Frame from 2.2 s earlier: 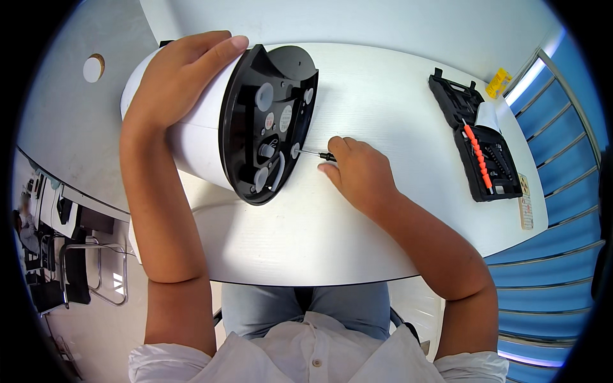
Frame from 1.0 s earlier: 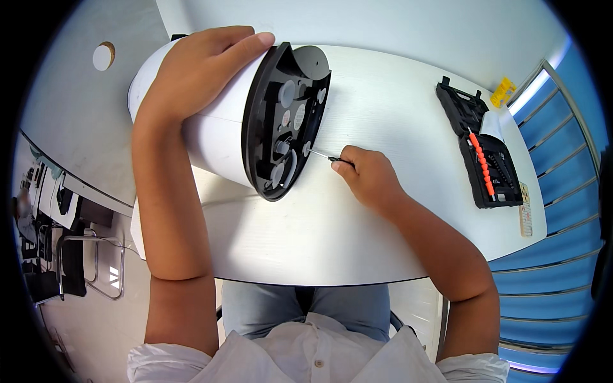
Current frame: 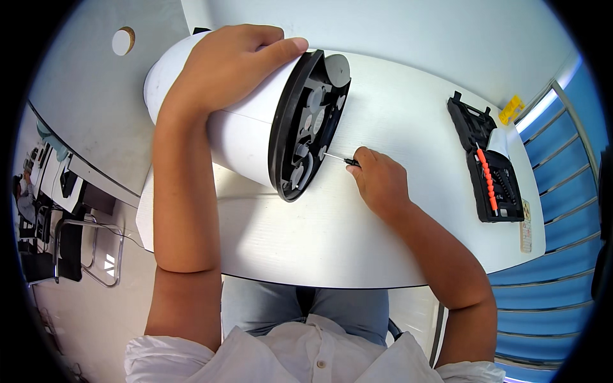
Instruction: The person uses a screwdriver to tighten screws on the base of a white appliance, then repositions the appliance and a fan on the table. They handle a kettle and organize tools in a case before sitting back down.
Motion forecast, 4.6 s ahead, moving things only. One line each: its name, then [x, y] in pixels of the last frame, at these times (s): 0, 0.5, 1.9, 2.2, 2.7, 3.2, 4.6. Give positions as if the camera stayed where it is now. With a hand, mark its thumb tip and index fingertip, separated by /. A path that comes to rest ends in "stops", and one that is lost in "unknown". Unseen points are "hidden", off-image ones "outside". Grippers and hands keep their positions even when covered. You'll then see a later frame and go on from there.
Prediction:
white water dispenser with black base: [247, 123] [246, 124] [276, 124] [273, 125] [269, 125] [266, 123] [249, 117]
black-handled screwdriver: [351, 162] [349, 168] [364, 138] [364, 136] [370, 135] [370, 136] [374, 129]
left hand: [298, 46]/[264, 64] [295, 45]/[266, 64] [274, 48]/[258, 69] [273, 47]/[255, 69] [278, 47]/[252, 71] [280, 51]/[251, 73] [293, 56]/[257, 72]
right hand: [350, 169]/[362, 167] [347, 172]/[356, 181] [370, 149]/[368, 142] [369, 146]/[371, 138] [367, 144]/[384, 142] [362, 141]/[381, 142] [368, 132]/[383, 133]

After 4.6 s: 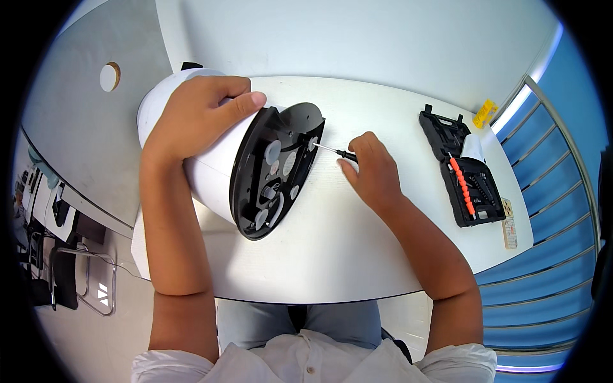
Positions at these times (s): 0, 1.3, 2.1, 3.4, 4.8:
white water dispenser with black base: [230, 156] [228, 160] [227, 159] [216, 175] [217, 175]
black-handled screwdriver: [346, 154] [342, 158] [338, 156] [330, 152] [318, 152]
left hand: [264, 99]/[235, 113] [262, 101]/[241, 111] [260, 100]/[241, 112] [210, 184]/[201, 165] [292, 120]/[279, 112]
right hand: [341, 157]/[355, 157] [338, 163]/[352, 170] [337, 160]/[347, 169] [345, 161]/[342, 158] [340, 167]/[338, 164]

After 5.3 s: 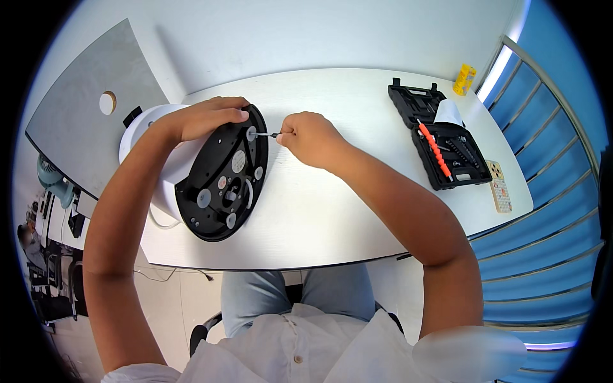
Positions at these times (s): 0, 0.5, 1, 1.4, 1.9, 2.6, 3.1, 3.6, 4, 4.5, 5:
white water dispenser with black base: [193, 167] [188, 168] [188, 170] [186, 169] [167, 185] [157, 189] [166, 187] [175, 178] [180, 181] [140, 192] [170, 166]
black-handled screwdriver: [277, 135] [275, 136] [275, 138] [285, 149] [397, 191] [399, 197] [394, 208] [420, 217] [412, 207] [316, 149] [245, 115]
left hand: [243, 114]/[243, 110] [246, 114]/[247, 109] [247, 117]/[249, 115] [242, 124]/[248, 114] [218, 146]/[225, 100] [211, 205]/[175, 157] [210, 199]/[168, 159] [194, 186]/[163, 153] [182, 196]/[157, 158] [167, 245]/[156, 203] [143, 188]/[155, 191]
right hand: [280, 139]/[289, 142] [282, 145]/[295, 142] [279, 139]/[295, 151] [283, 138]/[291, 160] [393, 176]/[392, 194] [394, 189]/[389, 194] [387, 199]/[381, 204] [412, 210]/[405, 214] [405, 200]/[397, 204] [304, 140]/[297, 142] [239, 119]/[234, 124]

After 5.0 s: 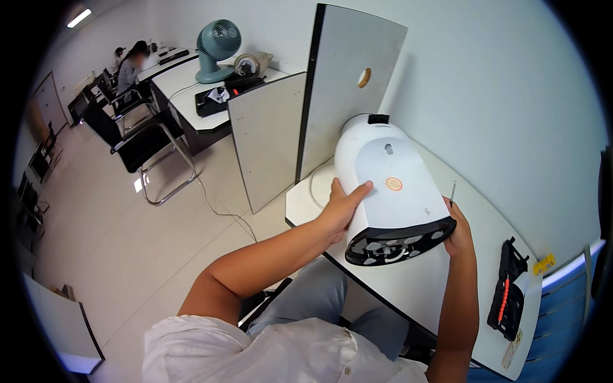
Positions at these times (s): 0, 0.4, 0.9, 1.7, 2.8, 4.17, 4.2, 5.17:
white water dispenser with black base: [391, 184] [415, 154] [435, 156] [420, 144] stops
black-handled screwdriver: [451, 201] [473, 201] [460, 200] [470, 246] [482, 284] [468, 280] [468, 279] [467, 272]
black office chair with chrome frame: [259, 304] [259, 304] [259, 304] [259, 304] [218, 315] [238, 382] outside outside
left hand: [369, 180]/[348, 179] [391, 188]/[366, 147] unknown
right hand: [448, 201]/[437, 197] [466, 200]/[458, 191] [457, 198]/[452, 189] [469, 237]/[466, 228] [477, 281]/[476, 276] [468, 284]/[468, 273] [468, 284]/[469, 273] [467, 276]/[469, 268]

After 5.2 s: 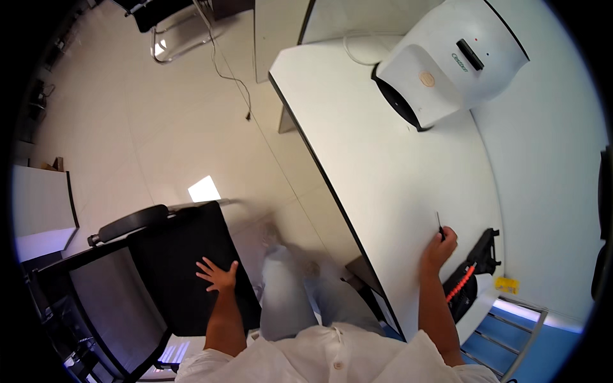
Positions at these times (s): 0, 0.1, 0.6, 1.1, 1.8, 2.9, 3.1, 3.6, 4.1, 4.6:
black office chair with chrome frame: [177, 273] [173, 273] [179, 267] [182, 239] stops
left hand: [237, 262]/[204, 259] [236, 263]/[203, 258] [219, 263]/[197, 256] [227, 272]/[222, 259] [224, 274]/[225, 271] stops

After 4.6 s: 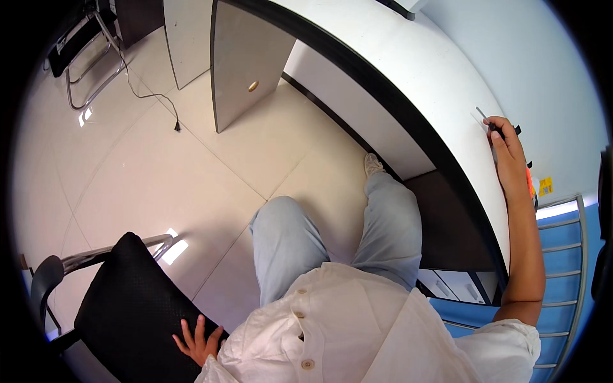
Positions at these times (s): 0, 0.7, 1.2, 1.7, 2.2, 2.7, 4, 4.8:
black-handled screwdriver: [491, 125] [490, 121] [491, 120] [491, 121] [492, 121] [493, 122] [523, 127] [286, 190]
left hand: [219, 331]/[216, 329] [219, 331]/[216, 328] [219, 333]/[216, 330] [220, 333]/[215, 331] [219, 333]/[216, 331] [218, 333]/[217, 333] [227, 335]/[220, 332] [224, 351]/[217, 346]
right hand: [495, 131]/[487, 120] [493, 128]/[486, 119] [494, 128]/[486, 118] [495, 128]/[487, 118] [495, 129]/[487, 117] [496, 130]/[487, 119] [526, 141]/[519, 127] [283, 193]/[285, 194]

